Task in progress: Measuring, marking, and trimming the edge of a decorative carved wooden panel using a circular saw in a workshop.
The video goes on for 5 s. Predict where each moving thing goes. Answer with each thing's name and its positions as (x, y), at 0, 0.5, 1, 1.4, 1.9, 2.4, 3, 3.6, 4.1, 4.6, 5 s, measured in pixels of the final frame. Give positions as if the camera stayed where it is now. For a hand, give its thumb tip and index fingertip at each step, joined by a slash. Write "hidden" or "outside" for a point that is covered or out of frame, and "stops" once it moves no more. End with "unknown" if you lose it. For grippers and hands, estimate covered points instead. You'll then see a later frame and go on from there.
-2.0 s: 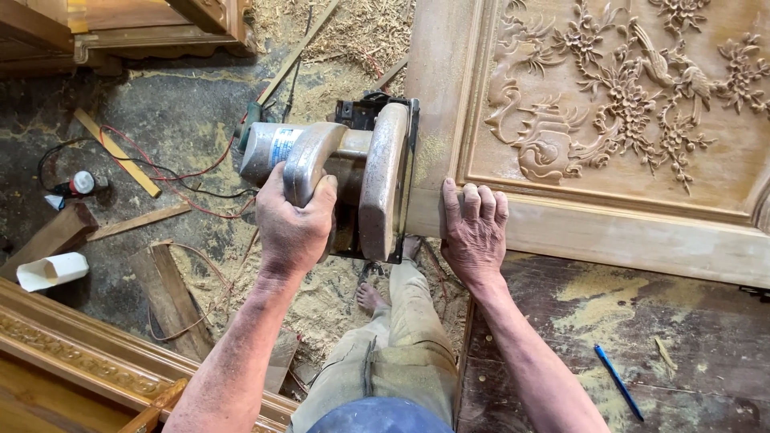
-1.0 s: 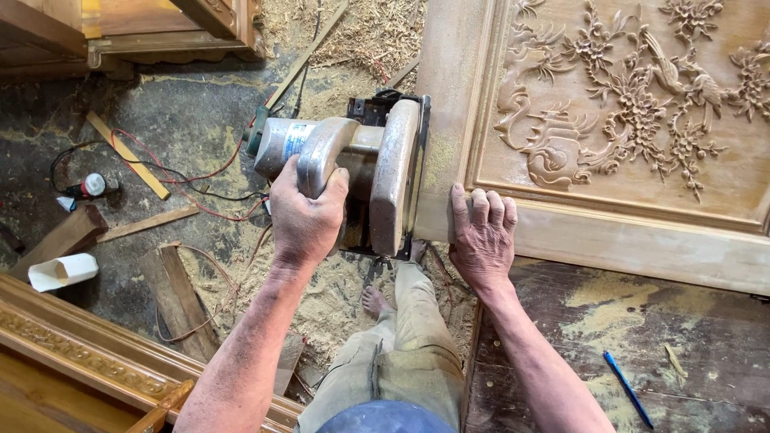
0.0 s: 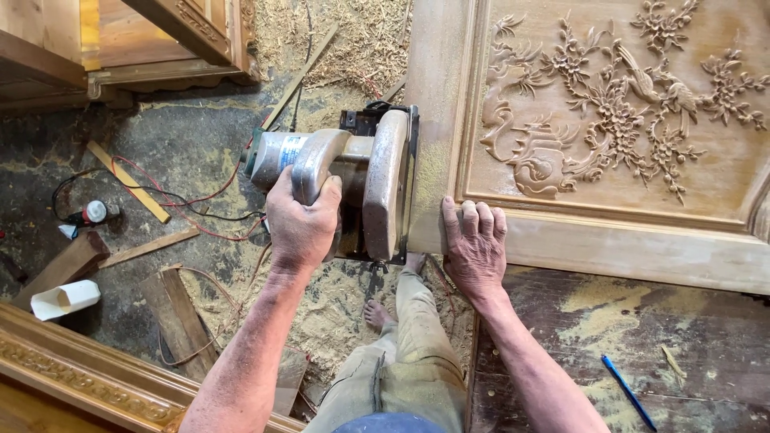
silver circular saw: (349, 174) (347, 169) (347, 163) (348, 158) (356, 153) (356, 153) (361, 143) (361, 137) (361, 131) stops
left hand: (333, 179)/(324, 178) (333, 174)/(324, 174) (335, 167)/(326, 169) (336, 162)/(327, 165) (345, 156)/(338, 156) (339, 166)/(333, 170) (335, 170)/(329, 162) (340, 163)/(335, 162) (340, 156)/(336, 154) (339, 149)/(335, 146) (340, 144)/(337, 142)
right hand: (457, 246)/(446, 198) (458, 248)/(446, 198) (457, 251)/(446, 198) (457, 249)/(446, 198) (454, 238)/(446, 198) (453, 238)/(447, 198) (461, 209)/(458, 189) (461, 209)/(459, 193) (461, 208)/(460, 193) (455, 232)/(452, 201) (454, 231)/(452, 201)

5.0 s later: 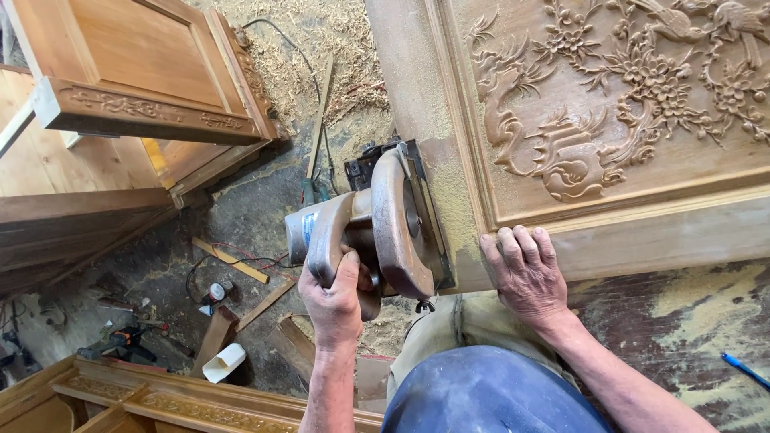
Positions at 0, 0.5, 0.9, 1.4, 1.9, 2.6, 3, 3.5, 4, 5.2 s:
silver circular saw: (363, 224) (362, 220) (362, 217) (362, 214) (360, 209) (359, 204) (358, 199) (356, 196) (355, 192) (352, 181)
left hand: (350, 251)/(347, 251) (348, 247)/(344, 247) (347, 244)/(343, 244) (345, 240)/(341, 239) (345, 235)/(342, 235) (342, 227)/(339, 228) (340, 223)/(337, 223) (340, 217)/(336, 217) (337, 213)/(333, 213) (335, 201)/(331, 201)

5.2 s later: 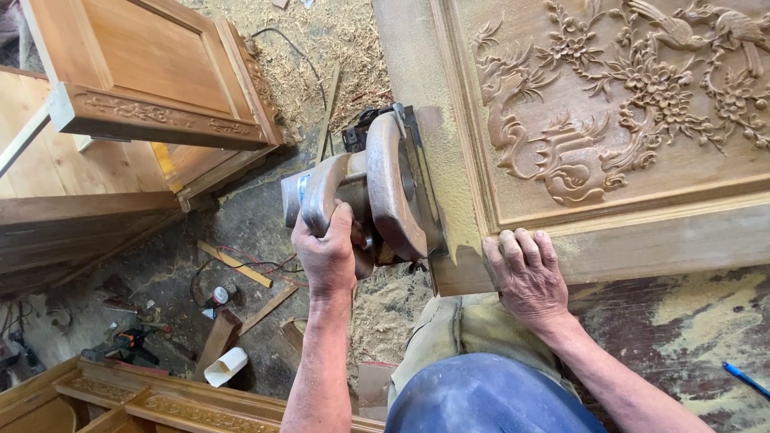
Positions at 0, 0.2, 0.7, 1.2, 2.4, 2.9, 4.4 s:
silver circular saw: (357, 185) (357, 184) (357, 179) (355, 175) (354, 164) stops
left hand: (340, 205)/(337, 204) (340, 203)/(336, 203) (338, 198)/(335, 200) (339, 195)/(337, 196) (336, 180)/(331, 181) (334, 181)/(333, 183) (345, 191)/(338, 184)
right hand: (498, 265)/(486, 242) (496, 262)/(486, 243) (501, 265)/(486, 242) (498, 264)/(486, 242) (496, 263)/(488, 244) (499, 263)/(486, 242) (327, 199)/(312, 154)

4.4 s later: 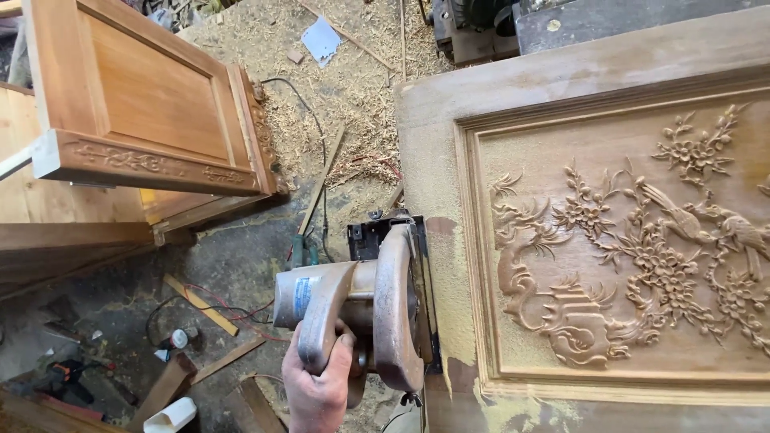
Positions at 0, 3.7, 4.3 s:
left hand: (348, 337)/(341, 326) (333, 352)/(323, 344) (333, 343)/(320, 336)
right hand: outside/(333, 383) (463, 86)/(487, 83) (467, 86)/(481, 62)

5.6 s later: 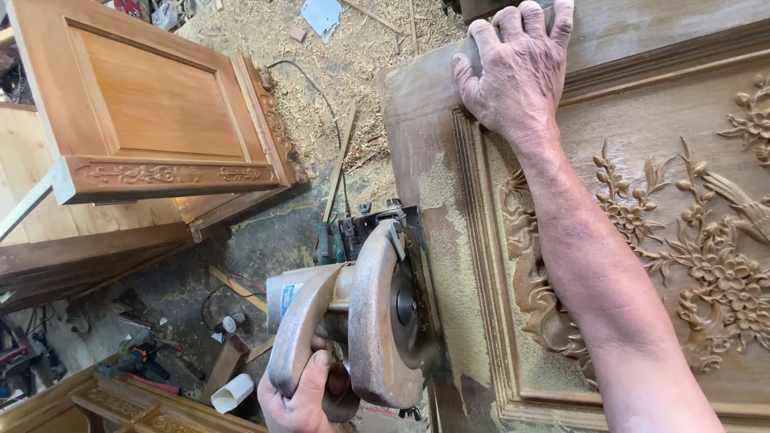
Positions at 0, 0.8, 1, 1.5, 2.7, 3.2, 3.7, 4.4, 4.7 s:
silver circular saw: (351, 310) (351, 305) (350, 304) (349, 299) (348, 287) (345, 280) (345, 274) (341, 265) (340, 260)
left hand: (324, 353)/(313, 340) (324, 347)/(315, 335) (323, 347)/(317, 335) (322, 340)/(319, 331) (320, 323)/(320, 317) (319, 317)/(317, 304) (318, 309)/(317, 302) (315, 297)/(315, 288) (315, 291)/(319, 286)

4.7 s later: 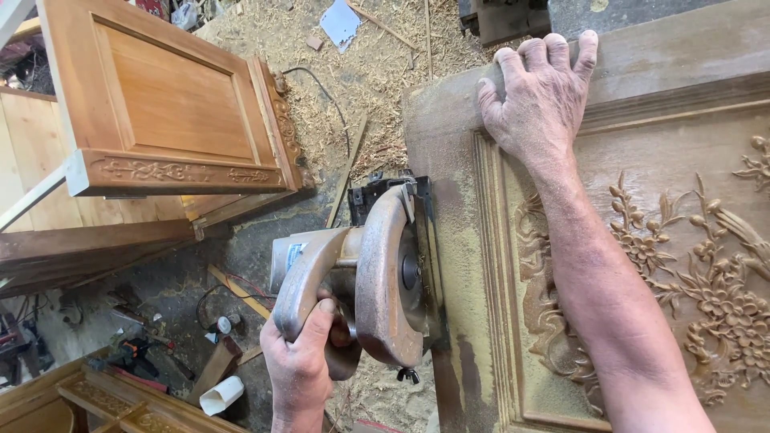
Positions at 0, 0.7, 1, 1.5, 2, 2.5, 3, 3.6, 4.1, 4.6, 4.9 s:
silver circular saw: (355, 272) (354, 260) (353, 254) (352, 246) (351, 240) (350, 235) (350, 228) (349, 219) (347, 211) (347, 203) (346, 198)
left hand: (329, 301)/(332, 296) (328, 288)/(326, 278) (326, 283)/(324, 272) (325, 273)/(323, 260) (325, 262)/(324, 258) (322, 259)/(321, 245) (323, 249)/(321, 242) (321, 236)/(310, 224) (320, 226)/(314, 214) (318, 220)/(318, 215) (317, 213)/(319, 206)

